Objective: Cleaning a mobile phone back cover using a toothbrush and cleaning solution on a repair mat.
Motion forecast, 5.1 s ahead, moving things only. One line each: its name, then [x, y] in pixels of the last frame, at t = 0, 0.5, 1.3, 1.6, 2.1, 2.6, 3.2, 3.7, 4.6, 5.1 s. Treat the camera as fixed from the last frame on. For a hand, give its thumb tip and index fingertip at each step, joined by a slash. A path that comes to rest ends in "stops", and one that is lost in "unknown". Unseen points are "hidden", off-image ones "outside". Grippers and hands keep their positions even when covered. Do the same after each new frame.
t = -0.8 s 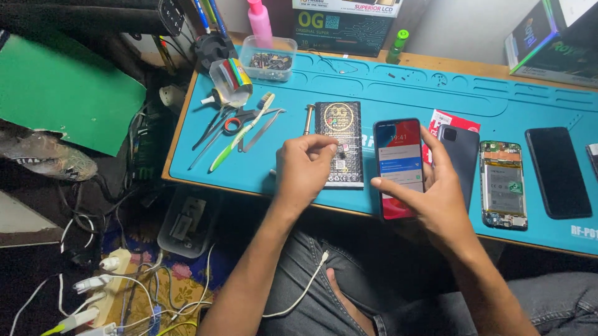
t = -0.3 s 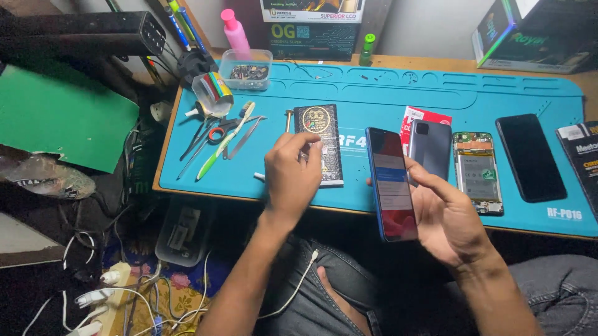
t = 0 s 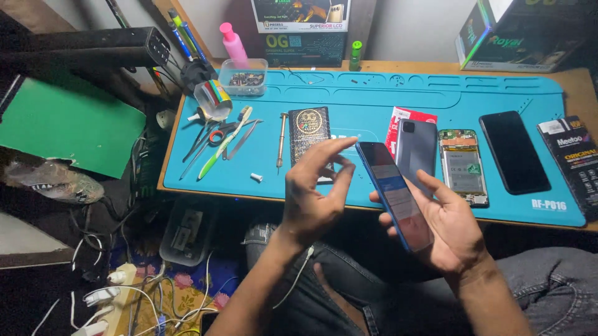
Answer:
blue smartphone: [394, 196] [411, 217] [391, 193] [384, 184] [410, 169] [403, 167] [400, 161] [397, 167] [386, 178] [415, 164]
blue phone back cover: hidden hidden hidden hidden hidden hidden hidden [395, 166] [386, 176] [411, 164]
left hand: [351, 166]/[355, 140] [369, 191]/[372, 178] [374, 216]/[373, 184] [407, 244]/[389, 211] [371, 209]/[384, 204] [381, 215]/[393, 209] [370, 205]/[381, 192] [368, 203]/[372, 194] [363, 207]/[368, 197] [379, 213]/[387, 193]
right hand: [420, 174]/[379, 172] [430, 184]/[384, 180] [414, 163]/[366, 157] [410, 162]/[369, 152] [398, 171]/[416, 134] [376, 177]/[407, 131] [389, 160]/[389, 156] [400, 153]/[399, 145] [409, 151]/[371, 162] [406, 174]/[412, 138]

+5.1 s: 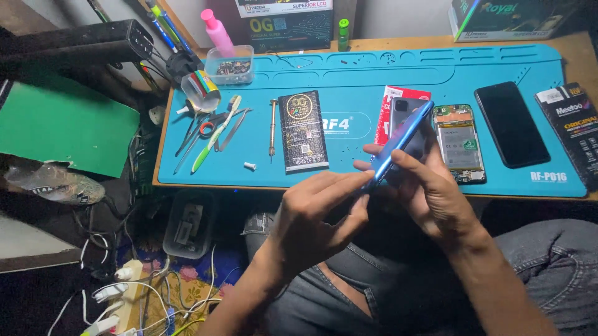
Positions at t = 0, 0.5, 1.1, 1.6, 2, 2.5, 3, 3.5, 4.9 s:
blue smartphone: [402, 145] [440, 144] [450, 174] [467, 181] [462, 182] [455, 186] [472, 168] [456, 164] [387, 153]
blue phone back cover: [398, 145] [437, 142] hidden hidden hidden hidden [470, 165] [447, 160] [303, 124]
left hand: [366, 196]/[371, 176] [407, 200]/[416, 178] [456, 172]/[478, 128] [480, 160]/[491, 134] [479, 152]/[487, 134] [462, 147]/[454, 158] [494, 201]/[449, 149] [453, 211]/[430, 162] [288, 140]/[276, 122]
right hand: [394, 155]/[401, 118] [422, 169]/[433, 114] [439, 211]/[460, 125] [458, 216]/[474, 128] [445, 215]/[470, 126] [414, 223]/[466, 150] [465, 198]/[459, 128] [447, 189]/[428, 135] [423, 151]/[383, 131]

